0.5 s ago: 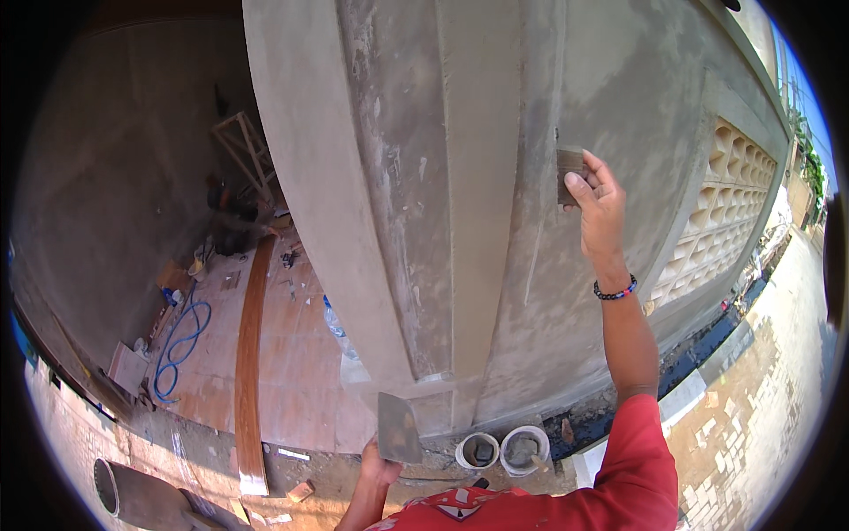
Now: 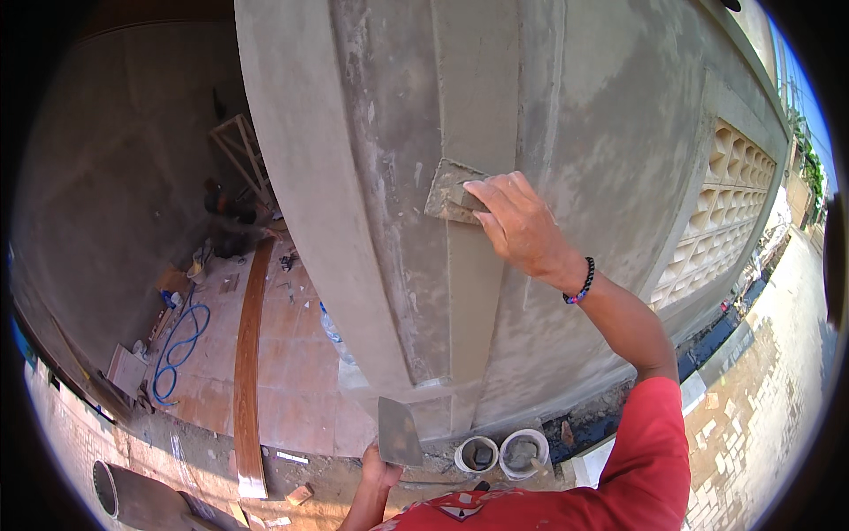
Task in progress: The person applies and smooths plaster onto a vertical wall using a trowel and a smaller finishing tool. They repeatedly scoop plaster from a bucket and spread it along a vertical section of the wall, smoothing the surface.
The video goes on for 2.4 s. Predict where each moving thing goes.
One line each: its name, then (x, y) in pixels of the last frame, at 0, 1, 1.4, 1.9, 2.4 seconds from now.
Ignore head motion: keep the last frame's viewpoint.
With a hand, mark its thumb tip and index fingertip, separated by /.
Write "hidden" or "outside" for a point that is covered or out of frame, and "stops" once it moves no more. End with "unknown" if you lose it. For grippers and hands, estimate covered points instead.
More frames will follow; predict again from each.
small rectangular plaster float: (456, 192) (535, 75) (501, 280) (493, 154) (497, 156)
flat metal trowel: (398, 433) (416, 420) (413, 430) (424, 428) (411, 431)
left hand: (386, 438)/(395, 427) (405, 426)/(413, 414) (402, 437)/(411, 426) (413, 433)/(423, 422) (399, 439)/(408, 428)
right hand: (491, 198)/(482, 168) (550, 72)/(543, 44) (509, 284)/(513, 255) (514, 185)/(516, 159) (518, 195)/(514, 173)

